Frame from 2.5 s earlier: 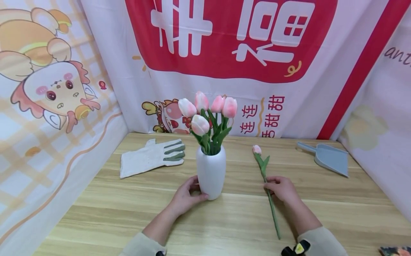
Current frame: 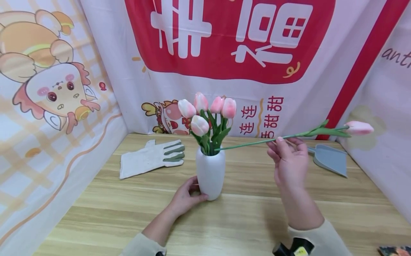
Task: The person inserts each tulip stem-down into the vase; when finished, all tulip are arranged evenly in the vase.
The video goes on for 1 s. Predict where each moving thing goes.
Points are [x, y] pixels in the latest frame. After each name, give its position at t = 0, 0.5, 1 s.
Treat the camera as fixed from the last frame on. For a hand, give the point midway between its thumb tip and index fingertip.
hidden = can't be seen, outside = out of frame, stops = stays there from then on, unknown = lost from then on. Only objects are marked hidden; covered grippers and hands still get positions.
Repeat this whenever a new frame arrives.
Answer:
pink tulip with green stem: [297, 136] [301, 133] [253, 120]
right hand: [280, 136] [264, 139] [228, 141]

